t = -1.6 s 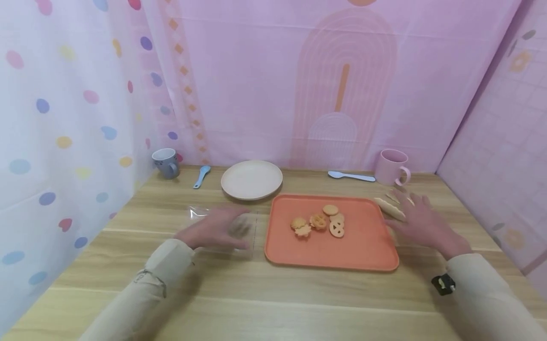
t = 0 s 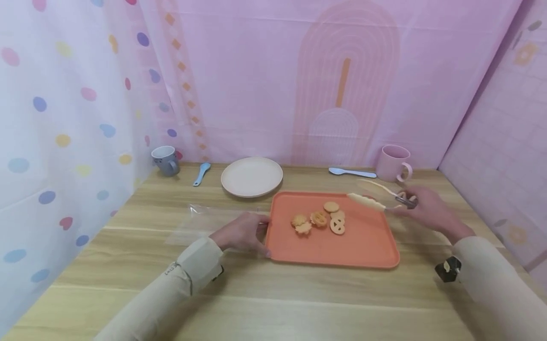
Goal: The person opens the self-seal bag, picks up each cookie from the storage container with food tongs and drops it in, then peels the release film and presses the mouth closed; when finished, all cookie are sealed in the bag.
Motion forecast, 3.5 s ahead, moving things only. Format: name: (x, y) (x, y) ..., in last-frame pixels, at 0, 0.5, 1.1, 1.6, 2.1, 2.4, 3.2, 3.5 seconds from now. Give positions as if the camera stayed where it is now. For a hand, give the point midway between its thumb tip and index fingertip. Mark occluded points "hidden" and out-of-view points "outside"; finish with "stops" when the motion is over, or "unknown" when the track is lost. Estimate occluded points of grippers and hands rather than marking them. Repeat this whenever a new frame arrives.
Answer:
yellow food tongs: (400, 202) (371, 214) (368, 213) (368, 214) (385, 212) (407, 215) (421, 219) (429, 219)
clear self-seal bag: (210, 226) (210, 226) (210, 226) (210, 226) (210, 226) (210, 226) (221, 225) (221, 229)
left hand: (261, 237) (260, 237) (261, 237) (261, 237) (220, 226) (216, 231) (215, 230) (210, 230)
right hand: (377, 207) (351, 214) (347, 214) (347, 214) (366, 214) (390, 216) (391, 198) (347, 198)

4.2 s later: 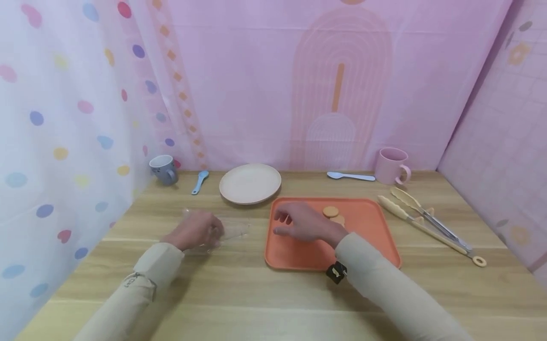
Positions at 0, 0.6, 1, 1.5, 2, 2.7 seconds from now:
clear self-seal bag: (217, 234) (225, 231) (229, 223) (230, 220) stops
left hand: (208, 239) (225, 224) (228, 219) (225, 212) (222, 212) (221, 207)
right hand: (262, 225) (240, 214) (246, 216) (246, 209) (251, 208) (249, 220)

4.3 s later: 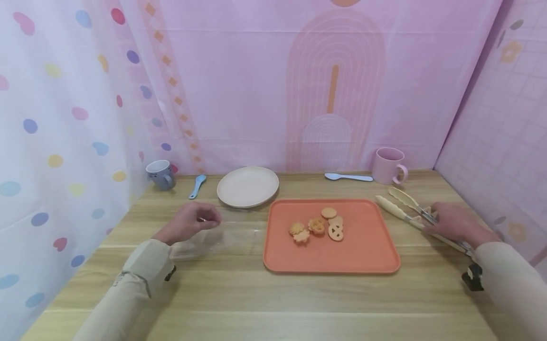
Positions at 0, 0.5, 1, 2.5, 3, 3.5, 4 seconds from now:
yellow food tongs: (421, 219) (414, 211) (381, 208) (358, 215) (366, 219) (352, 215) (301, 216)
dark patterned round cookie: (318, 226) (318, 226) (318, 226) (316, 218) (324, 223) (307, 219) (260, 223)
right hand: (413, 223) (403, 214) (369, 215) (340, 212) (343, 216) (331, 213) (286, 214)

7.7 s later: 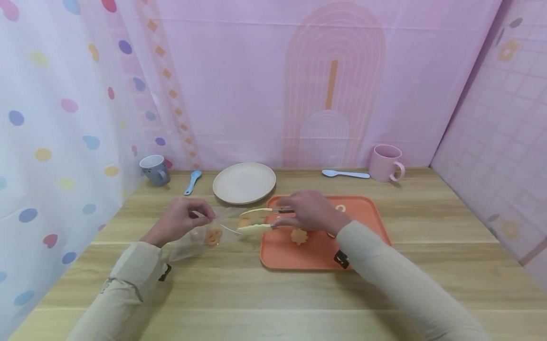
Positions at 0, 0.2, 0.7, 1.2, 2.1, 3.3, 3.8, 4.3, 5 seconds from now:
yellow food tongs: hidden (269, 220) (256, 222) (273, 218) (355, 237) (385, 231) (377, 227) (335, 218) (279, 220)
scalloped round cookie: hidden (233, 225) (219, 226) (219, 234) stops
smiley face cookie: hidden hidden hidden hidden (336, 232) (336, 232) (328, 226) (287, 222) (239, 227)

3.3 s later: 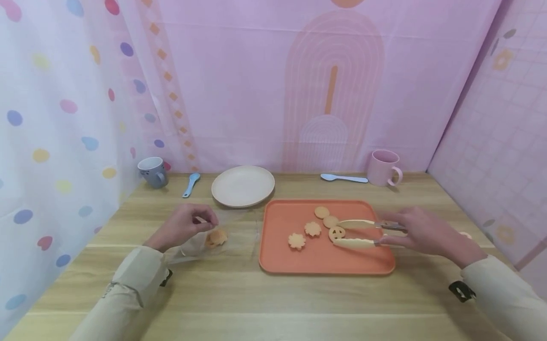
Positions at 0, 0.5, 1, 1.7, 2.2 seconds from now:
yellow food tongs: (384, 234) (376, 230) (335, 220) (278, 223) (260, 223)
smiley face cookie: (337, 234) (327, 228) (286, 224) (238, 229) (220, 227)
right hand: (362, 232) (357, 229) (315, 219) (264, 223) (248, 221)

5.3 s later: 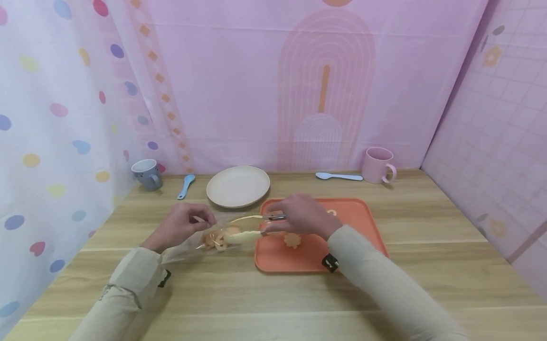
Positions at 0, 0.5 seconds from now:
yellow food tongs: (270, 224) (281, 222)
flower-shaped cookie: (232, 232) (245, 236)

